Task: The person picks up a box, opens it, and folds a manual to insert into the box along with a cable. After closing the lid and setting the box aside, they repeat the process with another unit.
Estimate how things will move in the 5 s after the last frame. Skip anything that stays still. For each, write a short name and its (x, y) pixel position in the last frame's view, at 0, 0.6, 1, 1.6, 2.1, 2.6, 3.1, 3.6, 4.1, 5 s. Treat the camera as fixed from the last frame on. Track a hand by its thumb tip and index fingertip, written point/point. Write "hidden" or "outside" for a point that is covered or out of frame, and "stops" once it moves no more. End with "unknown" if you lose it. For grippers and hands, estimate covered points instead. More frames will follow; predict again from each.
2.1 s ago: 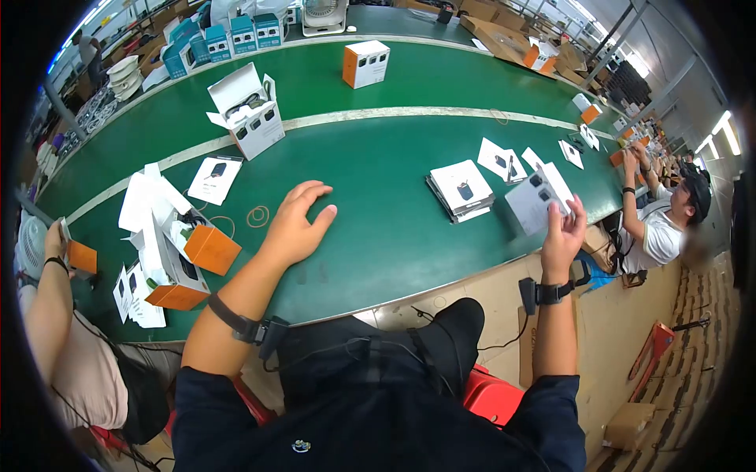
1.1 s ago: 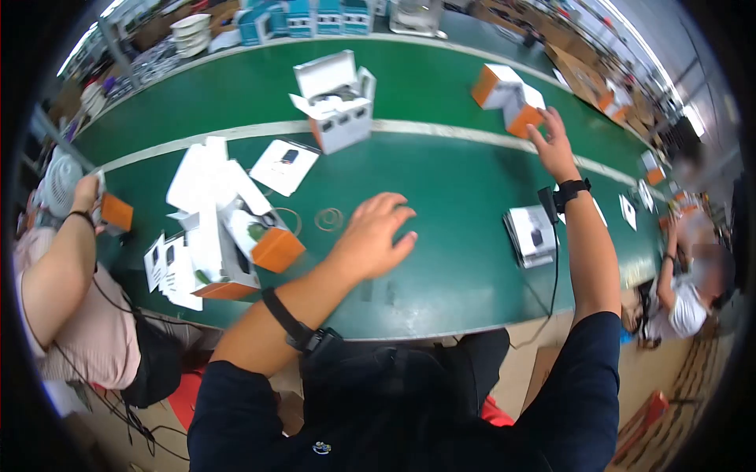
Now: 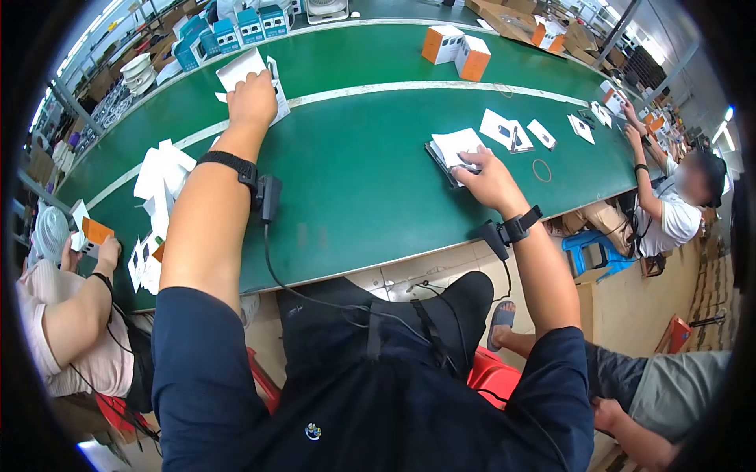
white and orange product box: (260, 94) (310, 115) (349, 156) stops
white paper manual: (458, 149) (458, 149) (460, 147) (436, 210) (434, 218) (456, 220) (420, 230) (428, 235) (420, 251) (442, 252)
left hand: (264, 89)/(265, 77) (306, 117)/(310, 110) (353, 182)/(364, 166) (422, 202)/(422, 201) (413, 198)/(412, 197) (415, 245)/(416, 234) (417, 219)/(412, 191) (408, 238)/(417, 227) (387, 238)/(419, 238) (360, 241)/(360, 245)
right hand: (454, 172)/(461, 154) (455, 167)/(453, 156) (460, 166)/(458, 157) (462, 203)/(454, 209) (455, 208)/(462, 222) (495, 194)/(490, 217) (447, 230)/(441, 206) (442, 237)/(431, 225) (437, 243)/(423, 240) (468, 242)/(465, 240)

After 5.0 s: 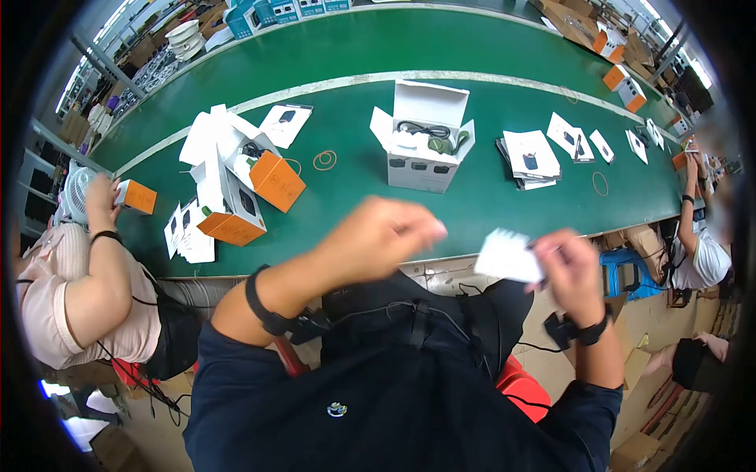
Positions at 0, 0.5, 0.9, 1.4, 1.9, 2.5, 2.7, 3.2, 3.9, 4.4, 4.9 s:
white and orange product box: (424, 144) (432, 144) (432, 145) (430, 147) (428, 143) (415, 128) (421, 129) (419, 144) (423, 162) (442, 132) (416, 36)
white paper manual: (510, 257) (454, 106) (448, 119) (432, 126) (419, 131) hidden hidden hidden hidden hidden hidden
left hand: (434, 236)/(431, 239) (413, 150)/(420, 132) (411, 155)/(422, 132) (411, 157)/(422, 138) (414, 156)/(421, 140) (413, 161)/(419, 139) (416, 161)/(423, 139) (361, 137)/(367, 105) (413, 163)/(422, 145) (414, 139)/(422, 101) (407, 38)/(398, 18)
right hand: (537, 251)/(533, 249) (474, 110)/(473, 93) (467, 117)/(465, 107) (457, 127)/(455, 122) (449, 135)/(441, 127) (438, 153)/(425, 125) (440, 158)/(428, 130) (503, 140)/(502, 107) (444, 169)/(438, 143) (481, 179)/(487, 150) (517, 178)/(527, 166)

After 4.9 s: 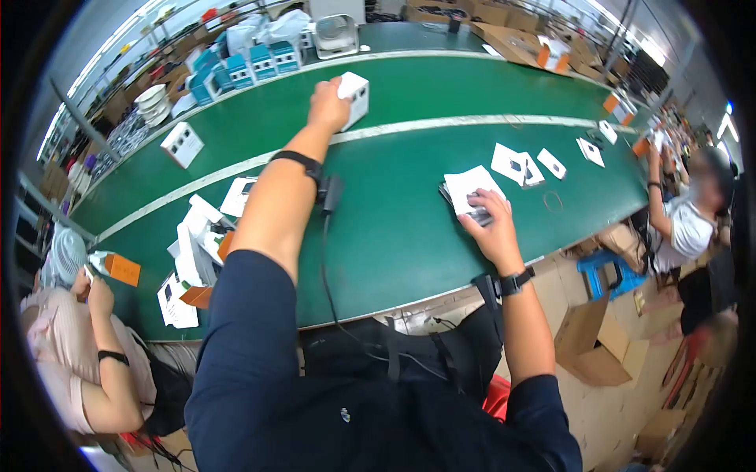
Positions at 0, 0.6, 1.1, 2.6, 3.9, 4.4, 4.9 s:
white and orange product box: (351, 100) (379, 92) (528, 89) stops
left hand: (348, 99)/(338, 80) (359, 93)/(369, 83) (417, 173)/(421, 154) (419, 201)/(419, 181) stops

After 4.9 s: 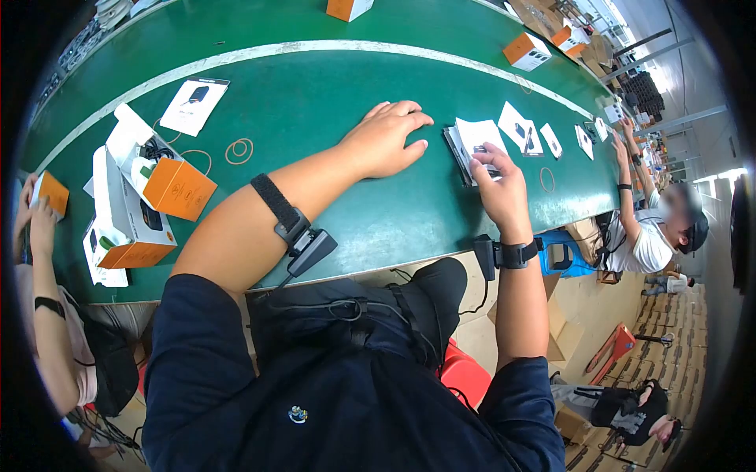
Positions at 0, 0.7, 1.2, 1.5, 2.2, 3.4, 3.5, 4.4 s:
white and orange product box: (169, 178) (169, 178) (169, 178) (169, 178) (169, 178) (236, 174) (307, 170) (340, 166)
white paper manual: (481, 143) (479, 148) (521, 158) (533, 148) (499, 141) (414, 193) (428, 197) (399, 265)
left hand: (421, 145)/(427, 121) (454, 170)/(470, 148) (468, 156)/(476, 149) (474, 139)/(472, 118) (456, 136)/(467, 91) (241, 206)/(241, 197) (313, 208)/(316, 198) (350, 254)/(392, 258)
right hand: (473, 163)/(477, 155) (488, 168)/(492, 171) (571, 166)/(567, 166) (584, 169)/(578, 167) (544, 162)/(540, 159) (429, 208)/(418, 197) (455, 205)/(435, 197) (431, 256)/(412, 247)

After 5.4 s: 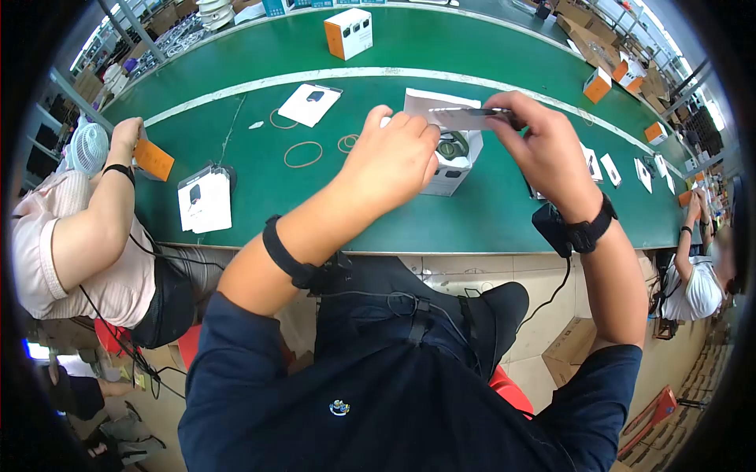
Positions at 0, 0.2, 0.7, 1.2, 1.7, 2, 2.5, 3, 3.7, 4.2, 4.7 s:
white and orange product box: (443, 149) (444, 149) (443, 152) (440, 141) (432, 129) (432, 127) (430, 132) (432, 156) (428, 168) (436, 125) (403, 37)
white paper manual: (468, 118) (456, 125) (435, 134) hidden hidden hidden hidden hidden hidden hidden hidden
left hand: (428, 154)/(434, 135) (421, 160)/(431, 142) (421, 162)/(430, 148) (429, 164)/(426, 155) (434, 163)/(428, 149) (436, 165)/(431, 156) (430, 165)/(431, 157) (409, 135)/(413, 108) (430, 176)/(441, 161) (423, 139)/(429, 107) (394, 32)/(399, 16)
right hand: (495, 124)/(494, 107) (486, 119)/(480, 104) (473, 139)/(464, 133) (447, 130)/(445, 125) (449, 166)/(433, 130) (438, 165)/(421, 133) (444, 163)/(433, 131) (495, 145)/(507, 129) (467, 158)/(461, 155) (503, 183)/(520, 146) (541, 198)/(555, 178)

